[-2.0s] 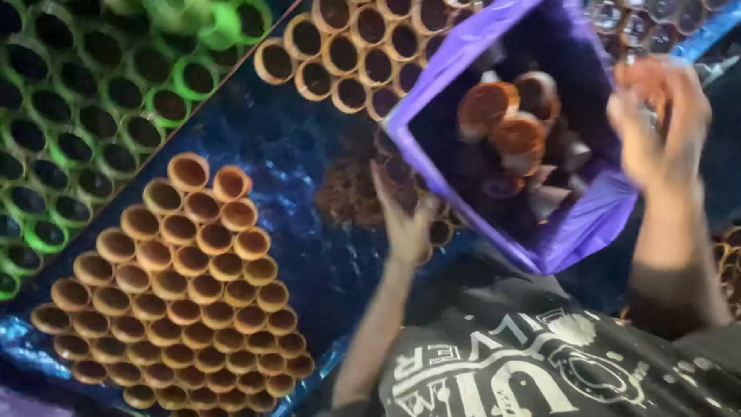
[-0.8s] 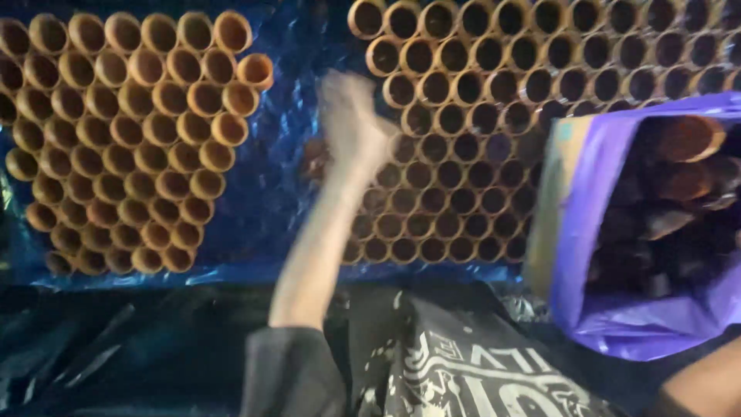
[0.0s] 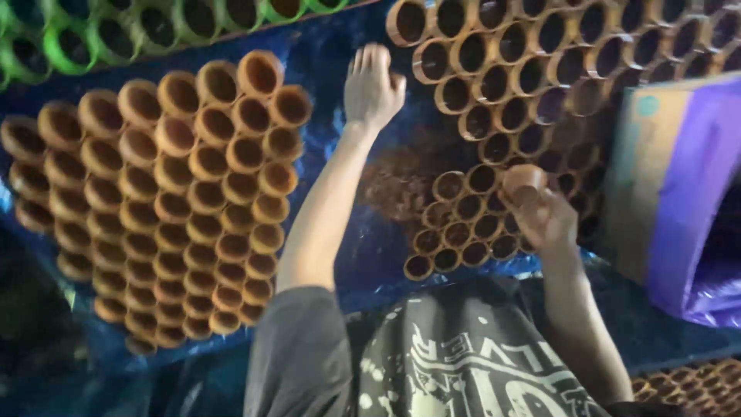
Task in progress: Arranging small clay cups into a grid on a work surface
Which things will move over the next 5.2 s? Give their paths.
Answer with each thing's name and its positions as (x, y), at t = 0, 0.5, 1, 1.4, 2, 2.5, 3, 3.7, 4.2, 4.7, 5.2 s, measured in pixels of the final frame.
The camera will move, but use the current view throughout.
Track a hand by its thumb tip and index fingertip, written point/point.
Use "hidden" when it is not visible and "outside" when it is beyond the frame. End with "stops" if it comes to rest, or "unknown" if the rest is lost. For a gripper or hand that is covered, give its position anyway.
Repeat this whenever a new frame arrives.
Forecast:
orange clay cup: (391, 81) (490, 151) outside (286, 296) (279, 298) stops
orange clay cup: (523, 183) outside outside (318, 264) (285, 274) stops
orange clay cup: hidden hidden hidden hidden (404, 262) (510, 266) (610, 203) (290, 248) stops
orange clay cup: hidden hidden hidden hidden (413, 238) (712, 237) (469, 228) (298, 221) stops
orange clay cup: hidden hidden hidden hidden hidden hidden hidden hidden (478, 213) outside (301, 193)
orange clay cup: hidden hidden hidden hidden hidden hidden hidden (432, 211) (579, 215) outside (316, 162)
left hand: (391, 77)/(386, 66) (487, 128)/(495, 129) outside (292, 278)/(258, 298) (417, 277)/(410, 266) (554, 281)/(517, 245) (627, 229)/(624, 197) (355, 225)/(348, 211) (495, 213)/(492, 191) outside (313, 183)/(287, 173)
right hand: (545, 192)/(525, 174) outside outside (339, 274)/(324, 266) (424, 237)/(430, 235) (686, 259)/(686, 196) unknown

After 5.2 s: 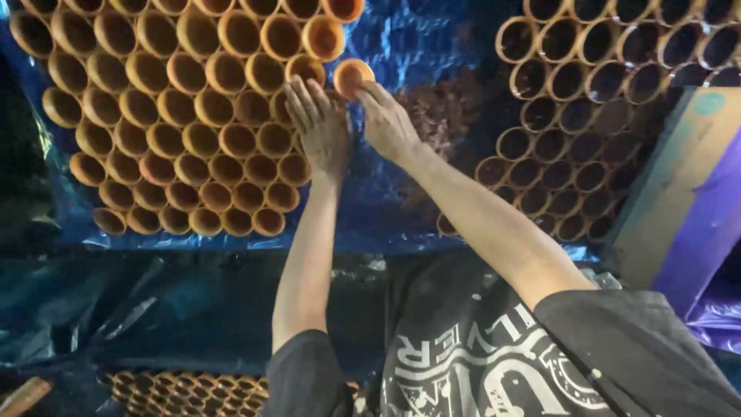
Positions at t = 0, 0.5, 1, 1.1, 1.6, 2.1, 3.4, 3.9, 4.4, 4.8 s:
orange clay cup: hidden (482, 111) (654, 149) outside (559, 117) (417, 119) (495, 68) (376, 43) stops
orange clay cup: hidden (526, 155) outside outside (693, 154) outside stops
orange clay cup: hidden hidden hidden hidden hidden hidden hidden hidden (576, 125) outside
left hand: (343, 102)/(320, 80) (488, 119)/(488, 74) (647, 172)/(647, 134) outside (566, 104)/(581, 98) (431, 104)/(388, 77) (502, 66)/(481, 39) (450, 141)/(423, 95) (597, 131)/(575, 111) outside
right hand: (370, 106)/(360, 92) (531, 162)/(538, 162) outside outside (659, 157)/(683, 166) outside unknown

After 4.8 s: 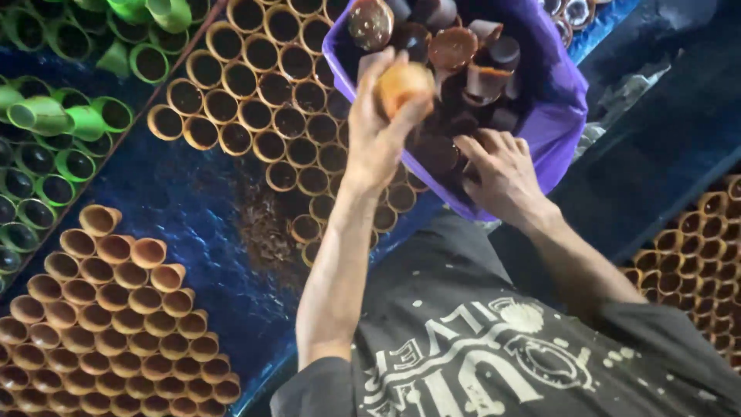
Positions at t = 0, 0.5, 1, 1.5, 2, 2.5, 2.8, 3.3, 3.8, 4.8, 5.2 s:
orange clay cup: (404, 89) (166, 225) (140, 216) (137, 232) stops
orange clay cup: (501, 110) (521, 84) (127, 182) (124, 198) stops
orange clay cup: hidden hidden hidden (203, 133) (331, 148) (264, 241) (218, 403) (236, 381) stops
orange clay cup: hidden hidden hidden (254, 156) (476, 125) (274, 199) (229, 358) stops
orange clay cup: hidden hidden hidden hidden hidden hidden hidden (311, 269) (349, 200) (210, 336) hidden
orange clay cup: hidden hidden hidden hidden hidden hidden hidden (296, 238) (446, 143) (211, 309) (211, 309)
left hand: (425, 97)/(392, 54) (179, 213)/(131, 224) (161, 216)/(115, 217) (211, 145)/(206, 140) (355, 162)/(336, 119) (257, 237)/(241, 224) (237, 374)/(217, 390) (333, 284)/(314, 268) (358, 219)/(351, 176) (229, 322)/(205, 327) (269, 190)/(273, 193)
right hand: (464, 180)/(456, 142) (518, 82)/(515, 82) (132, 189)/(116, 179) (256, 158)/(252, 142) (489, 112)/(483, 95) (288, 230)/(289, 212) (239, 366)/(221, 368) (293, 248)/(302, 241) (443, 171)/(457, 121) (251, 305)/(238, 303) (341, 236)/(335, 223)

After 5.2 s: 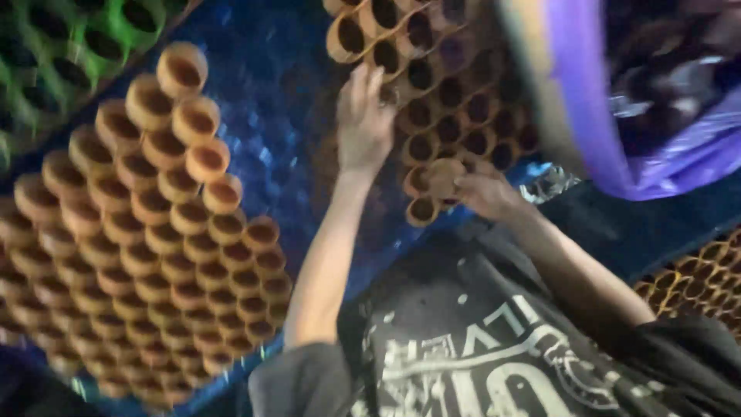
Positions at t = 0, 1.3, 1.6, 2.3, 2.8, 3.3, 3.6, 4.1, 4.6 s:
orange clay cup: (382, 95) (246, 213) (246, 214) (246, 214) hidden hidden hidden hidden hidden
orange clay cup: (446, 178) (246, 165) (240, 177) (240, 177) (240, 177) hidden hidden hidden hidden
orange clay cup: hidden hidden hidden (379, 120) (623, 17) (227, 123) (217, 135) (228, 138) (228, 138)
orange clay cup: hidden hidden (415, 147) (622, 110) outside (306, 129) (212, 99) stops
orange clay cup: hidden hidden hidden hidden hidden hidden hidden (328, 29) (733, 22)
orange clay cup: hidden hidden hidden hidden hidden hidden hidden (470, 98) outside
left hand: (389, 102)/(385, 109) (247, 206)/(220, 203) (317, 163)/(293, 139) (370, 109)/(375, 103) (639, 40)/outside (240, 122)/(197, 120) (265, 137)/(195, 131) (334, 40)/(313, 17) (715, 46)/outside
right hand: (451, 177)/(445, 160) (282, 188)/(253, 173) (402, 145)/(417, 142) (586, 143)/(613, 83) outside/(729, 17) (316, 138)/(322, 138) (283, 97)/(263, 76) (462, 105)/(457, 103) outside

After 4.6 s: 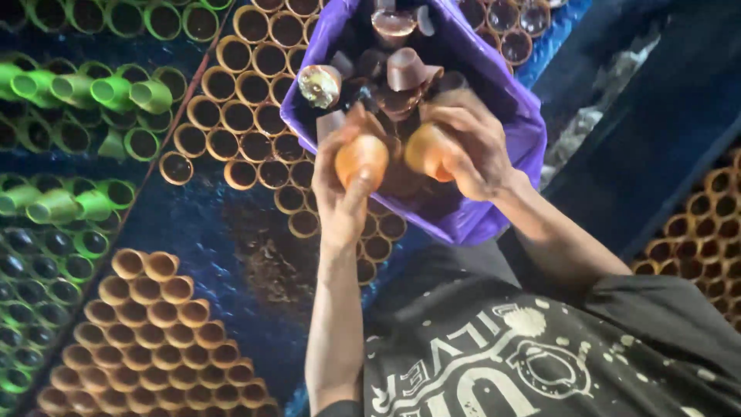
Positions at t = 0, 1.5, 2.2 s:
orange clay cup: (361, 161) (283, 392) (283, 392)
orange clay cup: (431, 151) (270, 370) (270, 370)
orange clay cup: hidden (352, 248) (277, 299)
orange clay cup: hidden (381, 229) (296, 274)
left hand: (369, 172)/(348, 137) (372, 262)/(348, 231) (280, 285)/(257, 295)
right hand: (450, 150)/(427, 115) (380, 257)/(372, 206) (324, 291)/(310, 282)

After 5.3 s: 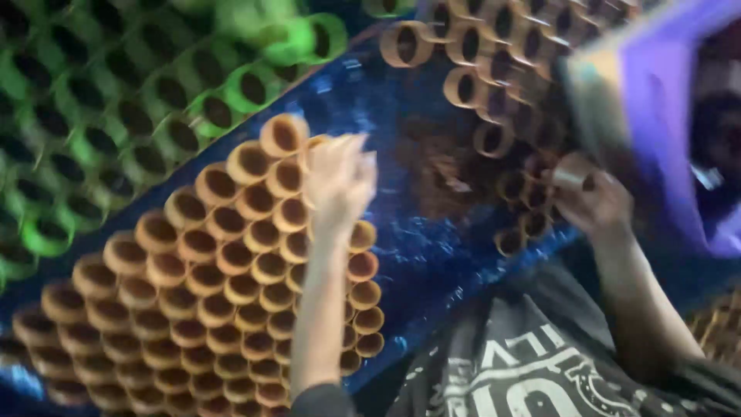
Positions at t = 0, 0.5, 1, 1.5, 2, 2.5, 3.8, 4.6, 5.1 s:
orange clay cup: hidden (528, 142) (650, 116) (358, 196) (360, 200) (360, 200) (360, 200) (360, 200) hidden
orange clay cup: (573, 176) outside outside (356, 163) (356, 167) (356, 167) (356, 167) (356, 167) hidden
orange clay cup: hidden hidden hidden hidden (461, 132) (519, 159) (394, 322) stops
orange clay cup: hidden hidden hidden hidden (540, 149) outside (391, 295) stops
orange clay cup: hidden hidden hidden hidden hidden hidden (460, 281) outside (495, 247)
orange clay cup: hidden hidden hidden hidden hidden hidden (506, 190) outside (545, 219)
left hand: (282, 157)/(267, 139) (589, 141)/(559, 118) (737, 126)/(699, 82) (383, 202)/(349, 202) (483, 142)/(462, 105) (528, 154)/(518, 138) (469, 274)/(452, 266) outside (505, 229)/(482, 231)
right hand: (592, 173)/(557, 157) outside outside (384, 183)/(372, 163) (547, 143)/(552, 143) outside (475, 220)/(491, 212) outside (558, 250)/(555, 222)

